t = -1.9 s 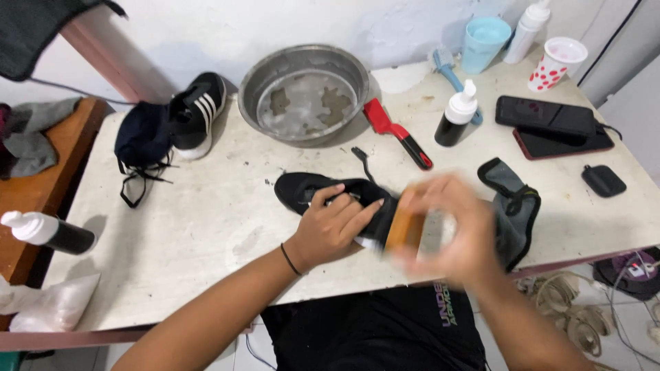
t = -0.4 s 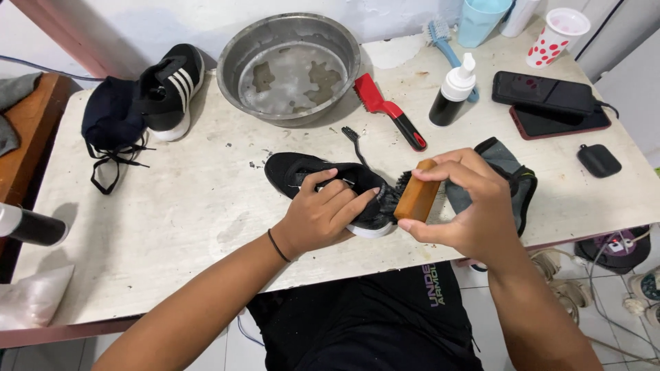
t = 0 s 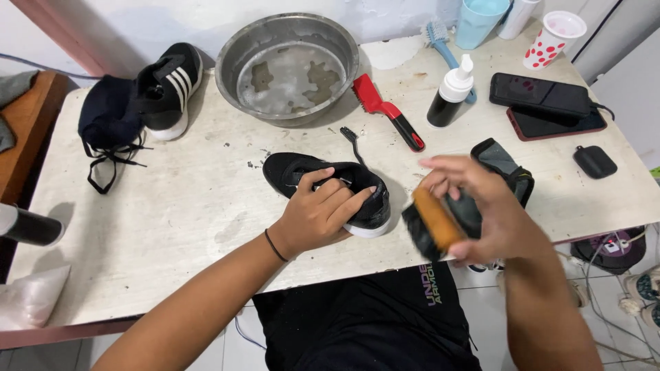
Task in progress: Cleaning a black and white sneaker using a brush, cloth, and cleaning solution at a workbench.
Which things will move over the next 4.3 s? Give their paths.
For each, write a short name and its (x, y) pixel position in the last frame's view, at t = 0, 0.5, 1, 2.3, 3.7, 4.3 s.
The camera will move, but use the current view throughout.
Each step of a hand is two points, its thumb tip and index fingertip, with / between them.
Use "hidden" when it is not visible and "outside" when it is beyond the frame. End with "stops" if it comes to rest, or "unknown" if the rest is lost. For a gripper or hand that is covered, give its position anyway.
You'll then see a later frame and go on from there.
wooden shoe brush: (433, 224) (408, 243) (401, 248) (407, 250) (402, 220) (395, 215)
left hand: (364, 208)/(370, 190) (365, 205)/(366, 183) (367, 210)/(359, 178) (350, 224)/(360, 208) (363, 215)/(377, 197) (358, 203)/(372, 190)
right hand: (444, 253)/(423, 166) (413, 281)/(380, 189) (406, 291)/(381, 191) (391, 288)/(388, 235) (393, 243)/(405, 194) (380, 240)/(401, 186)

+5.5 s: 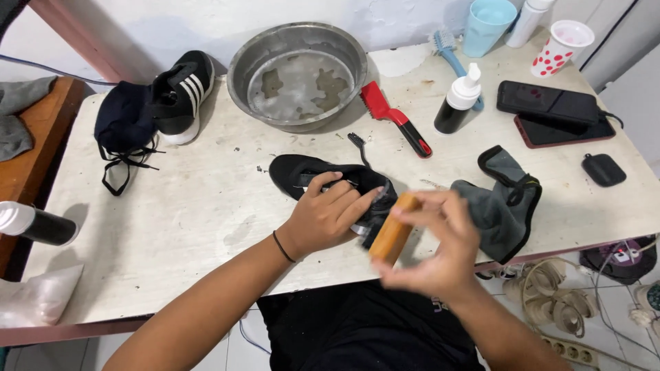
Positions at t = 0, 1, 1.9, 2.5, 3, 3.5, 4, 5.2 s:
black and white sneaker: (333, 190) (331, 195) (339, 202) (352, 204) (352, 207) (339, 201) (333, 203) (343, 201)
wooden shoe brush: (391, 230) (397, 215) (396, 244) (407, 240) (416, 228) (385, 242) (422, 210) (411, 233)
left hand: (361, 205)/(378, 193) (366, 224)/(364, 192) (365, 243)/(362, 209) (371, 250)/(373, 221) (376, 247)/(377, 216) (376, 221)/(385, 200) (377, 223)/(384, 201) (379, 229)/(388, 203)
right hand: (374, 256)/(399, 211) (371, 239)/(408, 210) (389, 268)/(403, 222) (404, 265)/(416, 216) (402, 254)/(419, 213) (352, 268)/(387, 237) (383, 238)/(419, 213) (390, 248)/(425, 221)

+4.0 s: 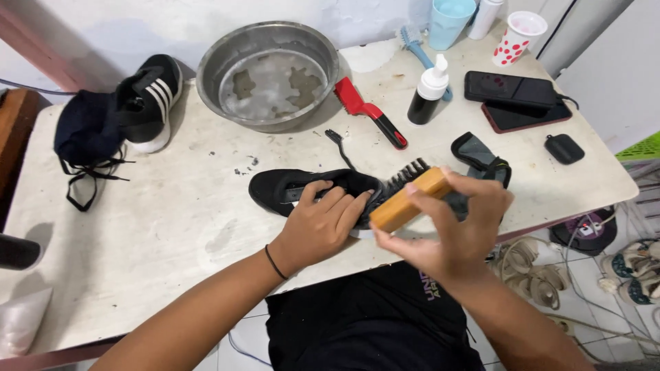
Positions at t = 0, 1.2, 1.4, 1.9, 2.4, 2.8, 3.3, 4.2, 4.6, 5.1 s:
black and white sneaker: (318, 198) (328, 196) (330, 196) (325, 196) (324, 195) (324, 187) (319, 196) (308, 190) (303, 187) (290, 183)
wooden shoe brush: (406, 198) (397, 221) (414, 197) (391, 226) (393, 212) (395, 197) (393, 188) (390, 190) (387, 189) (370, 210)
left hand: (364, 215)/(369, 192) (366, 220)/(372, 194) (374, 229)/(371, 197) (360, 245)/(353, 198) (365, 234)/(355, 195) (366, 220)/(352, 179) (362, 226)/(356, 192) (353, 204)/(357, 191) (346, 196)/(355, 181) (331, 186)/(341, 170)
right hand: (370, 229)/(403, 201) (378, 238)/(409, 208) (384, 232)/(413, 197) (376, 255)/(396, 208) (380, 217)/(383, 178) (383, 219)/(395, 180) (384, 204)/(394, 173) (378, 212)/(398, 170) (370, 212)/(395, 171) (355, 229)/(371, 193)

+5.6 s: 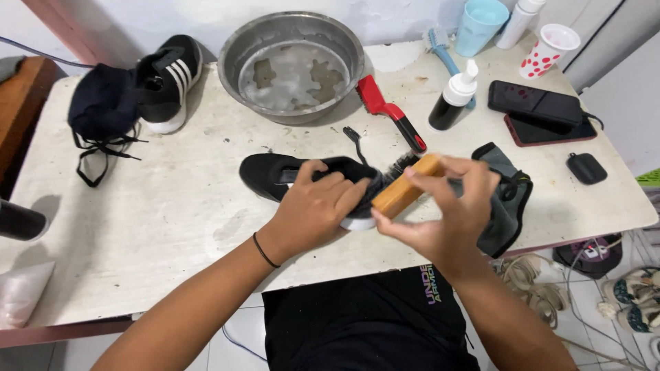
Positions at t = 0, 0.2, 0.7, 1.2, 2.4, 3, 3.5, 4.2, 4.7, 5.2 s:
black and white sneaker: (313, 185) (321, 187) (320, 189) (324, 191) (336, 198) (341, 200) (346, 208) (326, 191) (325, 196) (321, 174)
wooden shoe brush: (405, 184) (388, 219) (376, 216) (394, 211) (414, 226) (415, 212) (405, 221) (368, 249) (408, 189) (434, 188)
left hand: (346, 210)/(368, 177) (355, 213)/(366, 176) (369, 216)/(367, 182) (372, 223)/(368, 185) (372, 241)/(369, 195) (364, 256)/(355, 202) (369, 259)/(368, 202) (353, 236)/(369, 184) (371, 233)/(374, 183) (349, 205)/(347, 158)
right hand: (375, 210)/(402, 184) (370, 237)/(386, 210) (362, 242)/(384, 209) (378, 258)/(381, 213) (400, 270)/(399, 222) (413, 261)/(409, 200) (379, 272)/(397, 210) (377, 279)/(369, 230) (373, 224)/(391, 187) (414, 220)/(429, 184)

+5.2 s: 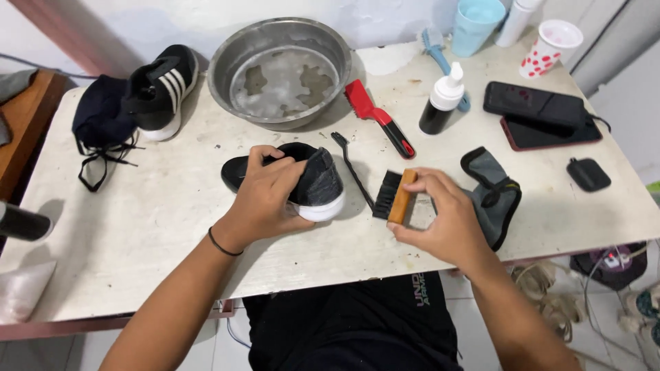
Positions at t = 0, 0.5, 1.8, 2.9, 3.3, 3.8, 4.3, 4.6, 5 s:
black and white sneaker: (294, 180) (300, 184) (310, 212) (297, 189) (286, 183) (287, 185) (294, 197) (307, 207) (303, 203)
wooden shoe brush: (395, 197) (368, 199) stops
gray and yellow cloth: (491, 198) (491, 198) (429, 202) (357, 243) (354, 220) (365, 206) (375, 206) (377, 213) (371, 213)
left hand: (325, 212)/(318, 165) (336, 213)/(308, 173) (325, 255)/(301, 212) (330, 228)/(318, 182) (337, 228)/(321, 185) (341, 216)/(324, 175) (342, 229)/(326, 182) (352, 246)/(341, 197) (338, 252)/(329, 196)
right hand: (392, 227)/(407, 190) (509, 196)/(564, 177) (428, 237)/(454, 214) (343, 313)/(347, 262) (332, 233)/(305, 204) (339, 212)/(328, 190) (346, 213)/(336, 190) (366, 222)/(358, 181) (367, 237)/(347, 207)

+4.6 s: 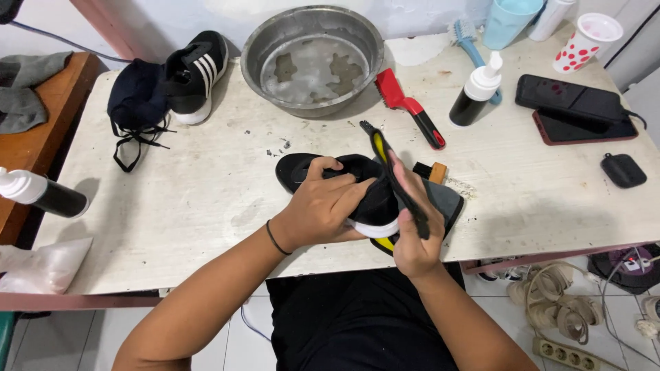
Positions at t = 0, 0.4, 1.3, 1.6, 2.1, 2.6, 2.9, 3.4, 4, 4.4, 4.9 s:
black and white sneaker: (342, 192) (339, 188) (335, 180) (351, 192) (336, 187) (315, 164) (321, 161) (318, 210) (302, 209) (347, 213) (325, 204)
gray and yellow cloth: (418, 198) (412, 197) (411, 202) (419, 195) (419, 201) (402, 206) (405, 204) (502, 197) (491, 211) (418, 222) (471, 240)
left hand: (386, 232)/(377, 183) (373, 237)/(366, 181) (368, 217)/(347, 177) (371, 235)/(364, 186) (380, 216)/(373, 180) (362, 199)/(356, 172) (364, 195)/(351, 164) (297, 207)/(311, 186) (273, 219)/(297, 175) (340, 266)/(335, 188) (319, 256)/(306, 173)
right hand: (406, 206)/(399, 166) (406, 222)/(385, 192) (388, 240)/(372, 210) (402, 215)/(386, 184) (406, 177)/(381, 163) (360, 218)/(341, 194) (351, 243)/(342, 205) (546, 170)/(536, 167) (535, 195)/(540, 181) (442, 261)/(435, 216) (524, 217)/(524, 217)

